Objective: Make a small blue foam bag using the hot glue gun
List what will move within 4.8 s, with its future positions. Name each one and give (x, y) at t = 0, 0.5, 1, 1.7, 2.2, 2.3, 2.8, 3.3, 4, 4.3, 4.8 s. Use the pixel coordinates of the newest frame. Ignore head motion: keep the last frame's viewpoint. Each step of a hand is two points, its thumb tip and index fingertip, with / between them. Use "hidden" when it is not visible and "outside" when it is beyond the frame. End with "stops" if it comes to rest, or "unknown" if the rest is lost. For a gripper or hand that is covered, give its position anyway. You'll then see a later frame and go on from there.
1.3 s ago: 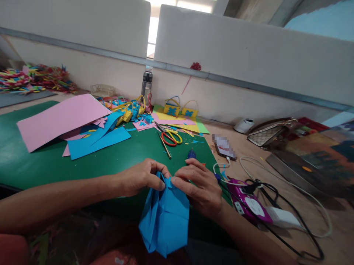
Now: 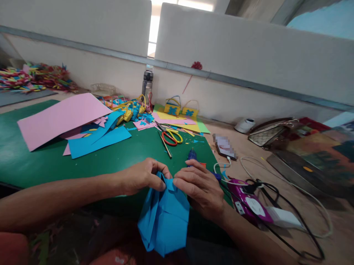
blue foam bag: (164, 216) (163, 215) (162, 214) (164, 208) (162, 205) (162, 205) (167, 182) (169, 179) (168, 180) (171, 181) (172, 181)
left hand: (164, 190)/(169, 181) (163, 189)/(168, 181) (163, 187)/(168, 179) (164, 183)/(166, 174) (170, 175)/(166, 172) (170, 175)/(167, 174) (168, 169)/(165, 172) (170, 177)/(170, 178) (165, 177)/(170, 172) (166, 182)/(170, 176) (164, 182)/(171, 180)
right hand: (183, 184)/(174, 185) (182, 185)/(172, 185) (181, 186)/(170, 187) (175, 183)/(168, 179) (172, 184)/(166, 177) (171, 184)/(166, 179) (187, 167)/(184, 173) (173, 176)/(172, 180) (173, 177)/(175, 181) (177, 179)/(180, 187) (179, 181)/(179, 185)

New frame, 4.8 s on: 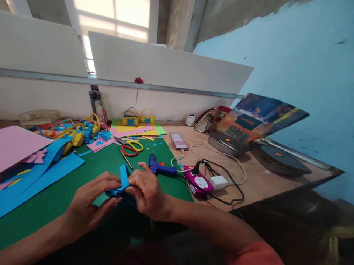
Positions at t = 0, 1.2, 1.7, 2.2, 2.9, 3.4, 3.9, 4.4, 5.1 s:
blue foam bag: (122, 190) (121, 185) (120, 185) (123, 173) (127, 178) (126, 172) (127, 174) (130, 172) (122, 180)
left hand: (116, 195)/(120, 189) (117, 194)/(120, 199) (118, 189)/(119, 193) (107, 160)/(105, 168) (115, 168)/(114, 165) (113, 165)/(109, 162) (114, 166)/(112, 162) (117, 174)/(119, 157) (120, 181)/(116, 186)
right hand: (127, 187)/(129, 191) (121, 194)/(127, 196) (126, 187)/(126, 189) (130, 172)/(137, 148) (138, 157)/(138, 145) (141, 151)/(138, 149) (139, 154)/(140, 163) (140, 157)/(144, 166) (132, 165)/(136, 174)

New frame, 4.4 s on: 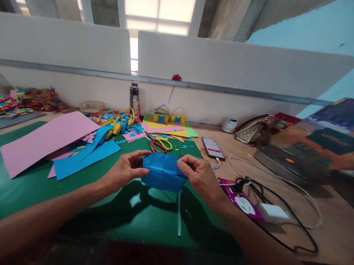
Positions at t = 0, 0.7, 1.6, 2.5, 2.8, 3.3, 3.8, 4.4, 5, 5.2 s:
blue foam bag: (164, 172) (156, 179) (149, 165) (156, 177) (158, 181) (147, 159) (138, 146) (141, 147) (148, 157) (142, 159)
scissors with red and yellow handles: (159, 143) (159, 143) (159, 143) (159, 143) (159, 143) (159, 143) (159, 143) (156, 139) (191, 160) (183, 180)
left hand: (152, 171)/(153, 154) (154, 179)/(149, 182) (151, 163)/(150, 156) (157, 182)/(159, 176) (159, 182)/(161, 182) (146, 158)/(138, 164) (136, 145)/(128, 153) (139, 144)/(132, 153) (144, 153)/(146, 155) (140, 156)/(141, 158)
right hand: (177, 160)/(180, 170) (167, 166)/(170, 176) (160, 178)/(163, 164) (162, 176)/(159, 175) (162, 175)/(162, 179) (190, 174)/(189, 173) (182, 191)/(183, 196) (156, 143)/(158, 139) (186, 168)/(184, 151) (182, 192)/(179, 174)

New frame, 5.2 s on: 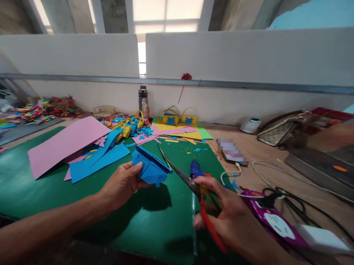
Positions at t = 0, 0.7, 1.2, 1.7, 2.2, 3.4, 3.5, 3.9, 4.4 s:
blue foam bag: (150, 166) (150, 171) (151, 174) (154, 177) (156, 179) (162, 183) stops
scissors with red and yellow handles: (198, 193) (189, 195) stops
left hand: (149, 163)/(150, 164) (144, 168)/(147, 173) (146, 171)/(146, 179) (149, 175)/(151, 181) (147, 174)/(157, 181) (153, 181)/(163, 185) stops
right hand: (197, 205)/(192, 184) (185, 202)/(186, 186) (184, 203)/(184, 188) (183, 202)/(184, 188) (183, 202)/(184, 187) (182, 203)/(182, 185) (183, 204)/(182, 186) stops

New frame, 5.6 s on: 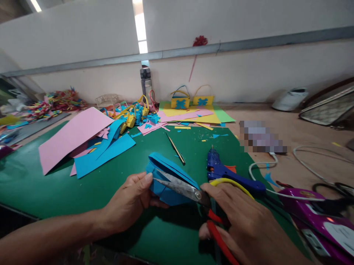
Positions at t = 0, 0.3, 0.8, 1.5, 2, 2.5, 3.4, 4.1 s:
blue foam bag: (172, 181) (171, 183) (171, 195) (162, 178) (153, 177) (149, 190) (169, 188) (190, 163)
scissors with red and yellow handles: (206, 200) (218, 203) (219, 205) (218, 185) (186, 144) (179, 142) (189, 150) hidden
left hand: (156, 172)/(167, 180) (154, 169)/(165, 173) (153, 171)/(166, 168) (151, 167)/(154, 175) (145, 165)/(151, 172) (148, 174)/(157, 174) (184, 183)/(175, 184) (175, 168)/(171, 135)
right hand: (206, 210)/(200, 192) (207, 217)/(208, 200) (208, 217)/(208, 198) (207, 195)/(212, 180) (186, 143)/(188, 136) (179, 142)/(178, 139) (186, 190)/(183, 179) (214, 160)/(221, 169)

